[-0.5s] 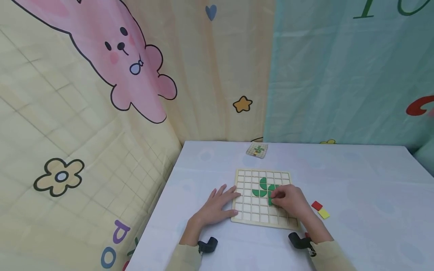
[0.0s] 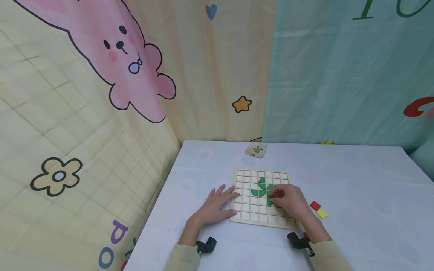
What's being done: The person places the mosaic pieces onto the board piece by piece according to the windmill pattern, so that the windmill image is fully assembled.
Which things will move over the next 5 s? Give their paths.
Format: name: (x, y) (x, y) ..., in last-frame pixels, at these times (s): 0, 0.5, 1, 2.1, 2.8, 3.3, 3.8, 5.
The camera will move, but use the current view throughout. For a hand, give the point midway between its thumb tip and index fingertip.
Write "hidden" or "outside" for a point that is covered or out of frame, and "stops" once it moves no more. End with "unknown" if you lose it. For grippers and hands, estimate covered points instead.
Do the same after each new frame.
red square tile: (315, 205) hidden hidden (314, 205) (314, 202) (313, 201) (311, 197) (289, 192)
right hand: (269, 199) (280, 197) (299, 198) (313, 207) (312, 205) (311, 203) (311, 199) (287, 193)

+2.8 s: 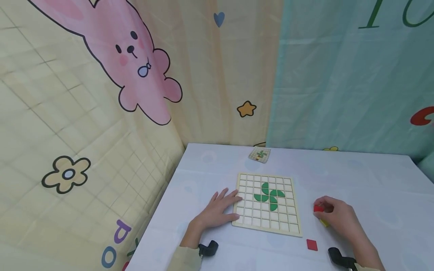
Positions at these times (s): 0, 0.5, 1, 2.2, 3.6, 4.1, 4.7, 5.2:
red square tile: (318, 209) (317, 207) (315, 204) (292, 198) (270, 199) (266, 203) (264, 206) (265, 206)
right hand: (315, 211) (315, 209) (315, 206) (290, 198) (268, 198) (265, 202) stops

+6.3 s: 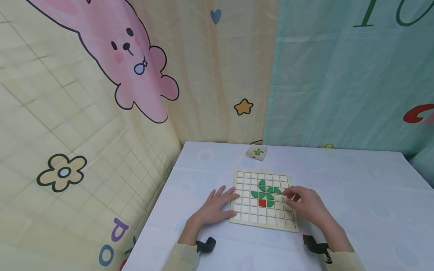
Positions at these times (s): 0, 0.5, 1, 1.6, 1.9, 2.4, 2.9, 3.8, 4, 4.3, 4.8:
yellow square tile: hidden hidden hidden (322, 216) (322, 216) (320, 215) (318, 209) (308, 203) (306, 202) (303, 201) (298, 199)
right hand: (283, 200) (297, 204) (307, 211) (313, 216) (315, 216) (315, 217) (316, 212) (306, 205) (304, 203) (300, 202) (295, 200)

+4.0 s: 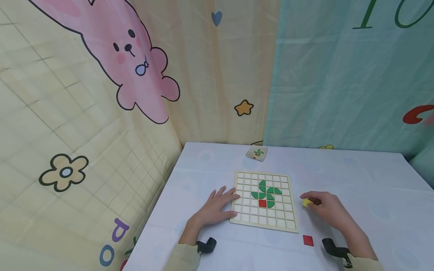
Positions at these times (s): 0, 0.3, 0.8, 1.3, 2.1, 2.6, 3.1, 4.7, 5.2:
yellow square tile: (307, 202) (303, 201) (299, 200) (292, 200) (280, 201) (274, 203) (267, 205) (262, 211) (263, 211)
right hand: (304, 204) (300, 203) (296, 201) (288, 201) (277, 201) (271, 203) (265, 206) (261, 211) (264, 209)

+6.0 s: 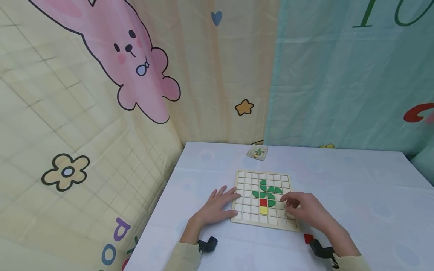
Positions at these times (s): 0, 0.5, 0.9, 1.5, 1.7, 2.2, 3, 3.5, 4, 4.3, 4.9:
red square tile: (309, 239) (309, 239) (309, 239) (308, 239) (308, 238) (309, 236) (310, 233) (310, 230) (309, 228) (307, 226) (301, 218)
right hand: (283, 208) (293, 215) (297, 224) (302, 236) (302, 238) (306, 240) (308, 236) (309, 233) (308, 231) (306, 228) (299, 220)

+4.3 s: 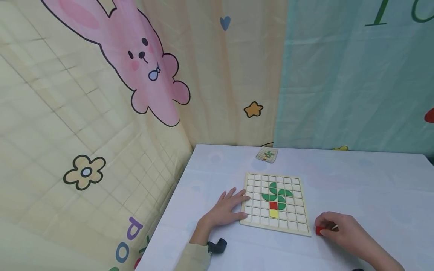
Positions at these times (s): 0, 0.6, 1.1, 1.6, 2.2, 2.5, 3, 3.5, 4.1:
red square tile: (319, 230) (313, 222) (301, 218) (294, 216) (283, 217) (279, 218) (274, 220) (273, 222) hidden
right hand: (318, 233) (310, 224) (299, 220) (291, 219) (281, 219) (277, 218) (274, 221) (272, 223) unknown

